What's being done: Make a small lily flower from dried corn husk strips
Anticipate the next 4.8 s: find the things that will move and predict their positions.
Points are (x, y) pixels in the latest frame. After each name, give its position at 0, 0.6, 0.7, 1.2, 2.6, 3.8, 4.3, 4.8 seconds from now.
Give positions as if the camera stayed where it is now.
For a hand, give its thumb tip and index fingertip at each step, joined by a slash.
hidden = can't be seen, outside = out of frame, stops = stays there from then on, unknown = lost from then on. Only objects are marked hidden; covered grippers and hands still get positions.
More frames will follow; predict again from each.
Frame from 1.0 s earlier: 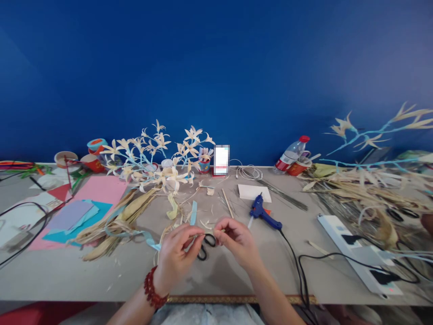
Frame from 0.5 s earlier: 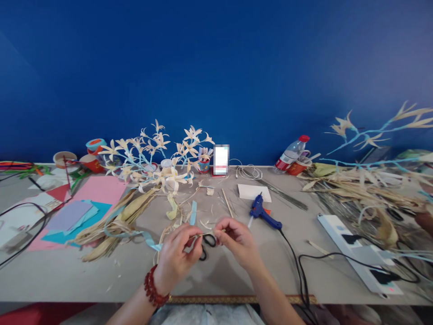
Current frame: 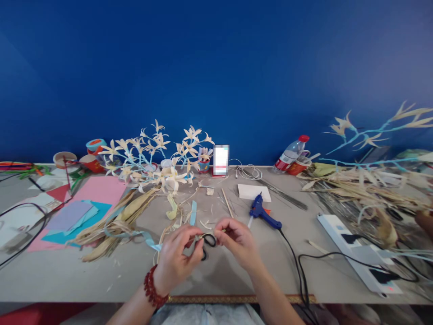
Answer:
left hand: (200, 240)/(203, 235) (195, 240)/(200, 241) (195, 238)/(200, 240) (199, 238)/(206, 233) (202, 237)/(203, 236) (208, 237)/(211, 243) stops
right hand: (215, 232)/(217, 236) (214, 232)/(216, 238) (214, 232)/(216, 239) (209, 237)/(205, 233) (206, 236)/(209, 240) (215, 231)/(216, 239) (215, 231)/(221, 243) (234, 209)/(236, 218)

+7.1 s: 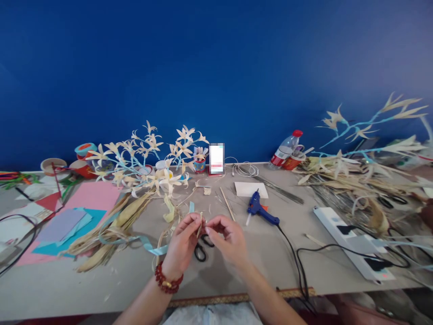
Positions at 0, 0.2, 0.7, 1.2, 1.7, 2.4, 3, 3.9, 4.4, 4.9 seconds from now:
thin corn husk stamen strips: (200, 225) (201, 225) (203, 223) (203, 223) (204, 224) (202, 225) (203, 225) (205, 227) (205, 227) (208, 238)
left hand: (201, 219)/(201, 221) (201, 220)/(201, 223) (201, 222)/(200, 219) (200, 224)/(200, 217) (200, 223)/(201, 216) (200, 225)/(199, 220) (201, 227)/(202, 225) (203, 227)/(203, 229) (202, 229)/(204, 230) (210, 240)/(209, 243)
right hand: (208, 229)/(207, 229) (207, 228)/(206, 230) (206, 230)/(207, 231) (207, 233)/(207, 233) (205, 234)/(206, 234) (204, 231)/(204, 233) (207, 231)/(205, 232) (207, 233)/(210, 234) (207, 234)/(209, 234) (209, 242)/(207, 236)

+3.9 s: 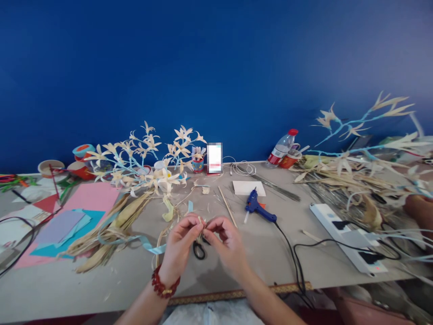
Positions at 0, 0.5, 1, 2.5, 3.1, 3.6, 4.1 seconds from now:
thin corn husk stamen strips: (203, 224) (203, 225) (206, 234) (207, 233) (206, 230) stops
left hand: (202, 224)/(202, 227) (200, 226)/(203, 227) (208, 237)/(207, 239) (206, 236)/(206, 242) (204, 234)/(206, 241) (204, 233)/(207, 240) (204, 231)/(206, 238)

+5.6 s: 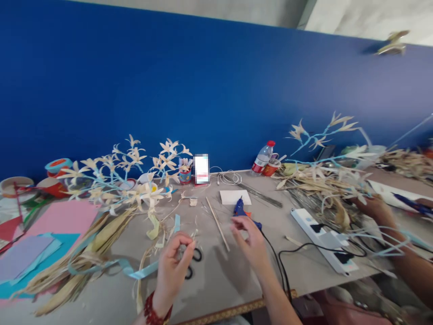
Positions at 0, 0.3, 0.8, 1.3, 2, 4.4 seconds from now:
thin corn husk stamen strips: (195, 236) (197, 231) (196, 229) (189, 227) (186, 228) (194, 222)
blue hot glue gun: (242, 212) (242, 214) (242, 211) (262, 203) (222, 239) hidden
left hand: (192, 242)/(193, 247) (196, 238)/(194, 241) (193, 236)/(193, 241) (187, 232)/(188, 238) (182, 234)/(184, 241) (192, 227)/(193, 232)
right hand: (233, 226)/(231, 221) (251, 225)/(249, 210) (249, 218)/(245, 208) (258, 206)/(252, 209) (213, 251)/(213, 249) unknown

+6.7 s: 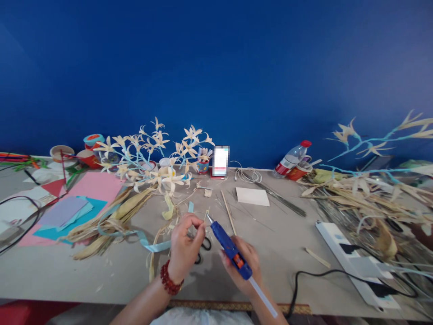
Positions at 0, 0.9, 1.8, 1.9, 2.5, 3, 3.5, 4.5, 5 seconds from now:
thin corn husk stamen strips: (206, 218) (205, 218) (194, 214) (194, 214) (188, 215) (195, 217) (199, 221) (206, 229) (206, 228)
blue hot glue gun: (231, 249) (228, 250) (259, 216) stops
small corn husk petal: hidden hidden hidden hidden (207, 193) hidden hidden (210, 223) (211, 223)
left hand: (202, 223)/(203, 230) (202, 223)/(203, 230) (193, 218)/(192, 224) (193, 218)/(192, 224) (187, 219)/(186, 226) (195, 223)/(196, 229) (199, 227)/(198, 234) (204, 233)/(204, 241) (204, 232)/(206, 240)
right hand: (224, 251)/(227, 249) (222, 252)/(224, 249) (264, 222)/(262, 214) (253, 212)/(252, 209) (211, 191)/(210, 191) (215, 218)/(209, 219) (213, 227)/(213, 229) stops

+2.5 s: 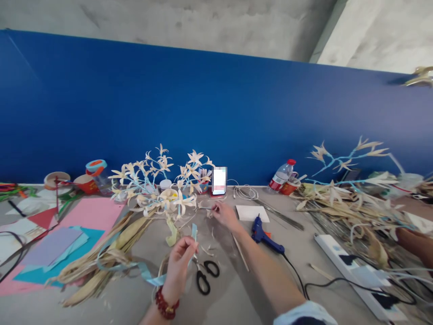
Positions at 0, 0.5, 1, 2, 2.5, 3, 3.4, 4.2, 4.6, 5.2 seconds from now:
thin corn husk stamen strips: (196, 238) (205, 240) (210, 243) (217, 251) (217, 249) (217, 249) (217, 251) (216, 252) (218, 259) (220, 259)
small corn husk petal: (210, 214) hidden hidden (222, 243) (223, 243) (223, 243) (223, 244) (220, 246) (209, 244) (215, 244)
left hand: (196, 243)/(195, 251) (206, 245)/(207, 252) (211, 249)/(211, 257) (216, 255)/(217, 264) (216, 254)/(218, 263) (216, 255)/(218, 264) (215, 257)/(217, 265) (216, 254)/(217, 261) (218, 258)/(217, 265) (220, 260)/(220, 265)
right hand: (214, 212)/(212, 212) (224, 238)/(219, 240) (225, 247)/(224, 249) (228, 246)/(228, 250) (227, 244)/(226, 248) (225, 247)/(223, 240) (224, 246)/(222, 242) (229, 249)/(225, 235) (227, 255)/(223, 254) (220, 257)/(224, 262)

